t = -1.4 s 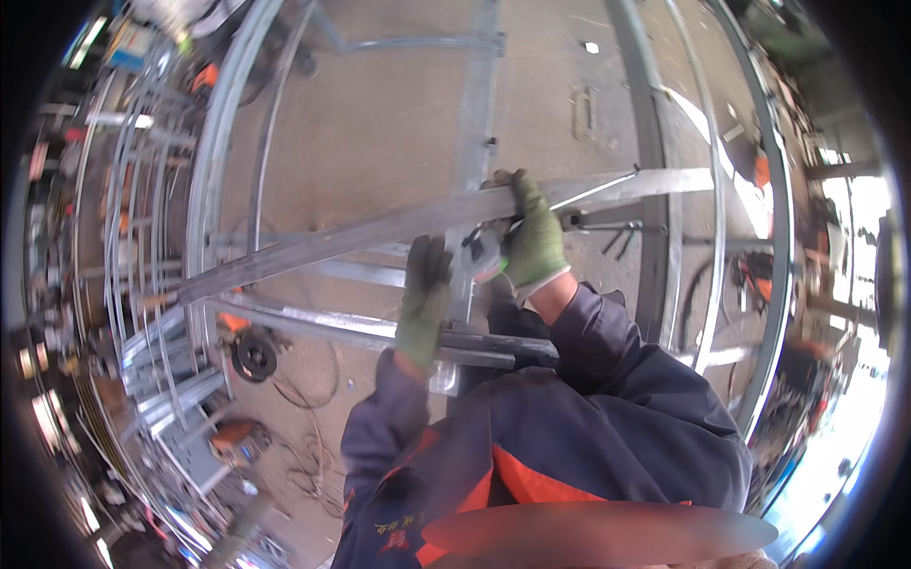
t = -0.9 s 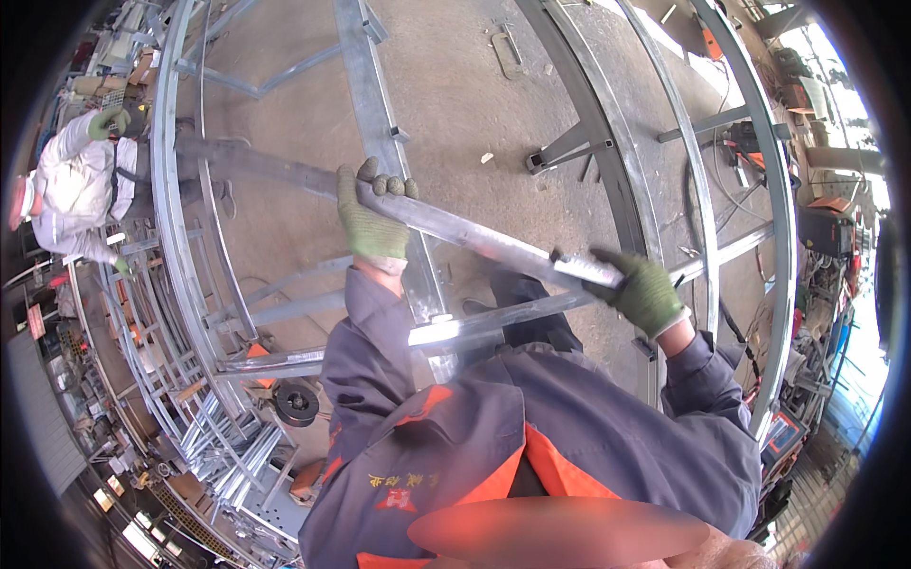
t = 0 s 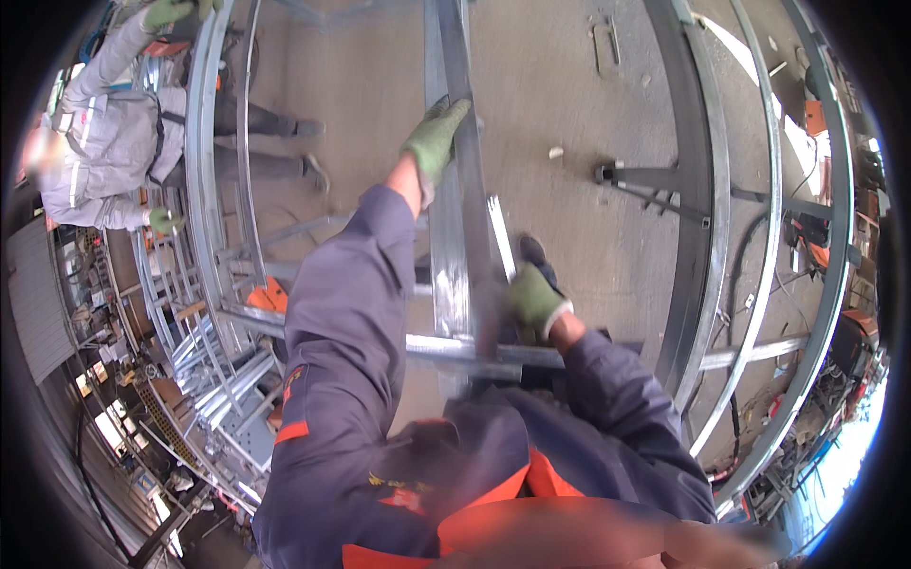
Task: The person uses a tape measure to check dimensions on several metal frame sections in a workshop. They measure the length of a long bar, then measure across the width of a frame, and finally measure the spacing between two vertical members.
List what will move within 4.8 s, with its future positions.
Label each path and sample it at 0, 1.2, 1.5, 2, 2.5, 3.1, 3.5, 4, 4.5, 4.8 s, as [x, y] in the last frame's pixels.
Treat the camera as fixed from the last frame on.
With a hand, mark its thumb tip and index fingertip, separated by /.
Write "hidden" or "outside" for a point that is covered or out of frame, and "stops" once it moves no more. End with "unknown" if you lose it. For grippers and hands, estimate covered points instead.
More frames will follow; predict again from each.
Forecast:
long flat metal bar: [463, 121] [446, 33] [435, 41] [398, 270] stops
tape measure: [524, 310] [729, 104] [713, 90] [765, 179] [648, 256] [535, 416] [524, 413] [473, 379] [463, 395] [468, 393]
small dark metal piece: hidden hidden hidden [748, 110] [600, 162] [265, 236] hidden hidden hidden hidden
left hand: [460, 106]/[467, 111] [459, 279]/[421, 243] [457, 280]/[417, 249] [535, 226]/[501, 196] [599, 187]/[584, 149] [248, 234]/[253, 224] [237, 228]/[246, 217] [471, 349]/[481, 326] [459, 364]/[469, 364] [463, 366]/[470, 368]
right hand: [480, 290]/[488, 297] [711, 91]/[710, 74] [695, 82]/[694, 65] [746, 113]/[741, 102] [609, 174]/[591, 148] [491, 362]/[491, 358] [500, 348]/[489, 353] [451, 330]/[441, 324] [457, 275]/[463, 277] [456, 274]/[467, 277]

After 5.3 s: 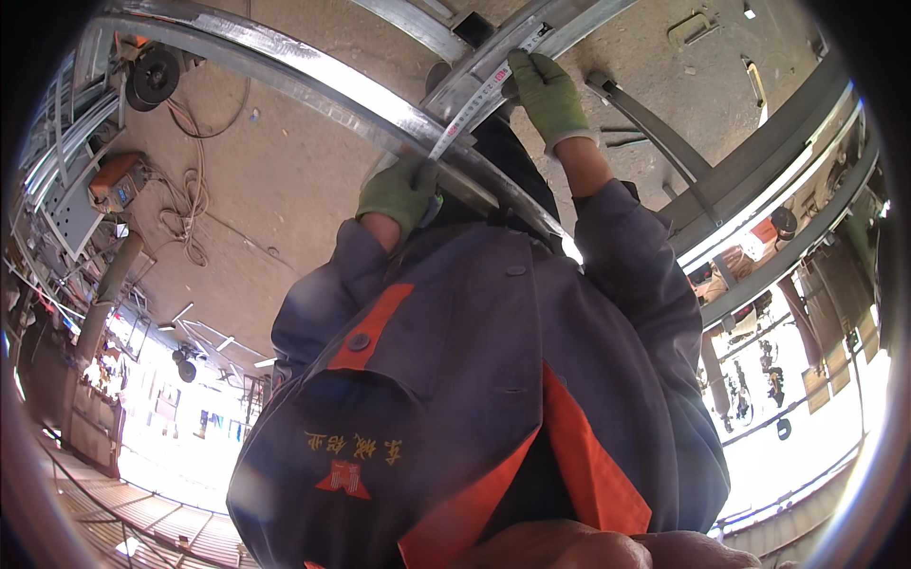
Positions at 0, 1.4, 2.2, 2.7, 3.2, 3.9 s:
left hand: [433, 167]/[428, 166] [430, 163]/[424, 164] [432, 158]/[428, 170] [434, 162]/[427, 164] [451, 208]/[457, 183] [439, 266]/[433, 229]
right hand: [513, 57]/[506, 66] [507, 56]/[514, 67] [506, 54]/[517, 70] [511, 55]/[517, 67] [484, 160]/[485, 146] [468, 255]/[463, 227]

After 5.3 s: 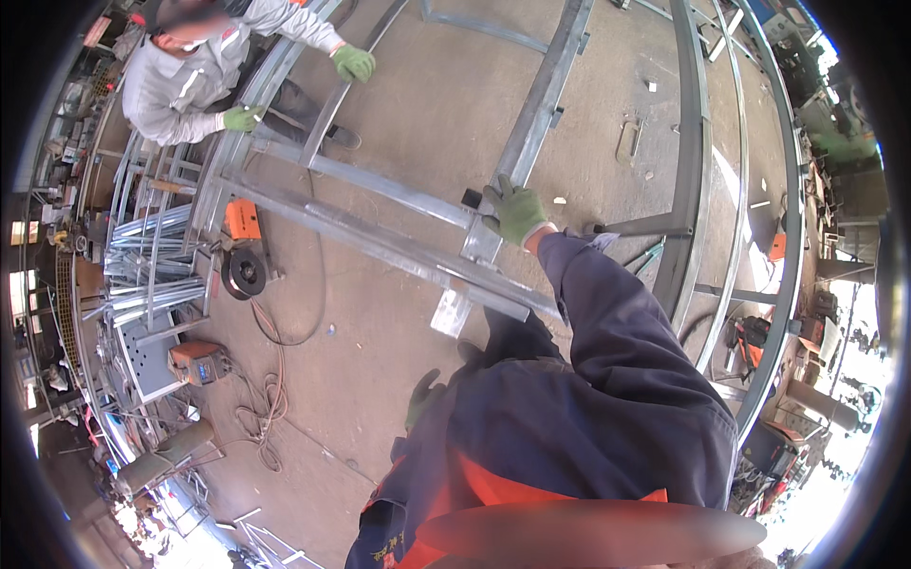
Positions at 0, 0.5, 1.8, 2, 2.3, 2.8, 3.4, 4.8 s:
long flat metal bar: [549, 83] [560, 33] outside outside outside outside hidden hidden
tape measure: hidden hidden hidden hidden hidden hidden [420, 468] outside
left hand: [441, 390]/[434, 375] [446, 375]/[448, 364] [462, 352]/[454, 349] [455, 346]/[459, 333] [468, 350]/[466, 345] [451, 402]/[447, 384] [401, 468]/[396, 454] outside
right hand: [488, 219]/[490, 188] [530, 125]/[533, 103] [563, 65]/[558, 62] [551, 79]/[546, 75] [501, 190]/[497, 184] [434, 360]/[428, 349] [385, 470]/[378, 458] outside/[367, 566]

